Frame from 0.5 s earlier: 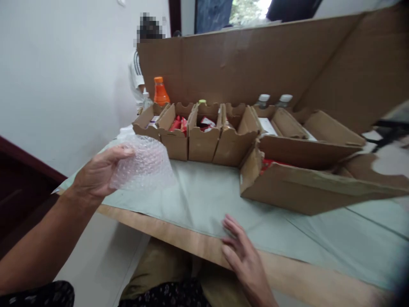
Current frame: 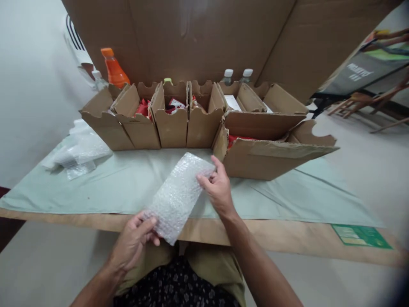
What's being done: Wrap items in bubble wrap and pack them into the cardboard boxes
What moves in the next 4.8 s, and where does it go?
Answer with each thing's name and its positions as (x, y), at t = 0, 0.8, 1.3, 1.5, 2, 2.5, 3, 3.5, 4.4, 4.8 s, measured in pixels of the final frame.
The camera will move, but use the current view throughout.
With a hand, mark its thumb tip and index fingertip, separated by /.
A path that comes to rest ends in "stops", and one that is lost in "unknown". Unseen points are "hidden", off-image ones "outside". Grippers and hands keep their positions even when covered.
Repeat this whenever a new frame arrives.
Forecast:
clear bubble wrap sheet: (179, 196) (186, 194) (186, 192) (187, 195) (187, 194) (188, 193) (190, 221) (222, 226) (237, 155) (234, 156)
left hand: (161, 214)/(158, 216) (166, 215)/(156, 188) (173, 203)/(172, 186) (177, 216)/(181, 201) (178, 204)/(181, 193) (177, 185)/(177, 178) (188, 215)/(189, 200) (216, 204)/(216, 202) (232, 163)/(244, 162) (232, 163)/(243, 163)
right hand: (196, 173)/(208, 155) (192, 214)/(188, 200) (192, 222)/(185, 214) (196, 213)/(188, 211) (199, 208)/(190, 204) (197, 201)/(193, 190) (205, 215)/(197, 214) (254, 227)/(234, 226) (247, 153)/(247, 157) (246, 152)/(245, 157)

